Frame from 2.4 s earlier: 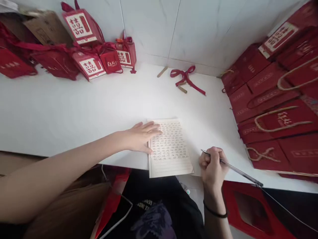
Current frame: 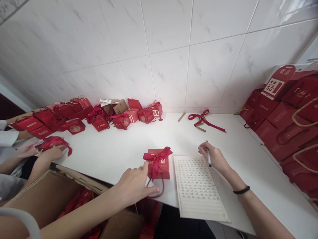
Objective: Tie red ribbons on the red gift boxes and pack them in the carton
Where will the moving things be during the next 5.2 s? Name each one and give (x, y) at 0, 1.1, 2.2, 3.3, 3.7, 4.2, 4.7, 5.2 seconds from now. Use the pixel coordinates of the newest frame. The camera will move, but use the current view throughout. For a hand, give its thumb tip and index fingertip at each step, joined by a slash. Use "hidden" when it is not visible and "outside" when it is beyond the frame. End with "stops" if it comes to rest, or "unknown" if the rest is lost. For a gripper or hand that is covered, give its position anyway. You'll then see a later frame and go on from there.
pen: (208, 156) (186, 175) (169, 197) (167, 209) (187, 179) (190, 198) (168, 204) (166, 214)
red rectangular gift box with ribbon: (158, 164) (162, 168) (162, 168) (164, 170) stops
left hand: (157, 185)/(148, 169) (159, 158)/(158, 159) (161, 164)/(160, 163) (163, 166)/(161, 166) (163, 166)/(158, 168) (164, 166)/(160, 168) (164, 166)/(160, 168) (166, 167)/(161, 170)
right hand: (199, 147)/(201, 151) (174, 161)/(179, 164) (168, 184)/(162, 188) (162, 190)/(162, 194) (178, 167)/(180, 168) (184, 188)/(179, 190) (167, 193)/(160, 200) (162, 200)/(158, 208)

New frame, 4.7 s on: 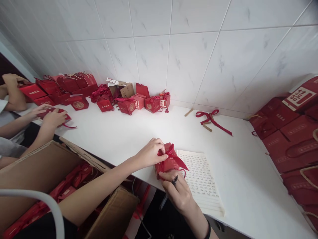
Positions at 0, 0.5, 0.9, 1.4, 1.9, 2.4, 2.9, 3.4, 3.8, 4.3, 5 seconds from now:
pen: (168, 192) (166, 200) (191, 171) (180, 153) (188, 160) (193, 168) (189, 190) (192, 185) (193, 196) (195, 167) (187, 167)
left hand: (167, 156)/(163, 157) (169, 158)/(164, 159) (168, 157)/(165, 154) (157, 157)/(150, 164) (155, 153)/(154, 154) (159, 152)/(157, 153) (158, 157)/(163, 147) (168, 157)/(170, 157) (167, 158)/(168, 159) (162, 149)/(155, 155) (158, 151)/(156, 155)
right hand: (169, 182)/(161, 186) (164, 187)/(158, 193) (181, 156)/(180, 154) (166, 152)/(169, 148) (177, 152)/(182, 155) (181, 155)/(185, 159) (184, 179)/(184, 184) (184, 173)/(186, 173) (192, 187)/(185, 190) (187, 153)/(188, 163) (181, 154)/(185, 158)

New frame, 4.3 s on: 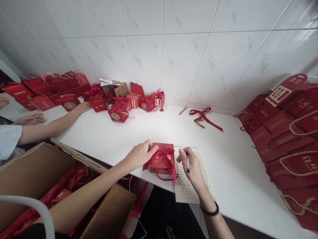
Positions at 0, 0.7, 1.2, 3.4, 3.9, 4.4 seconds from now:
pen: (188, 162) (180, 162) (200, 165) hidden (210, 179) (238, 197)
red rectangular gift box with ribbon: (161, 159) (162, 158) (162, 159) outside hidden hidden
left hand: (157, 146)/(150, 153) (153, 149)/(151, 153) (155, 147)/(151, 142) outside unknown
right hand: (180, 149)/(181, 158) (175, 150)/(178, 154) (191, 153)/(192, 157) unknown

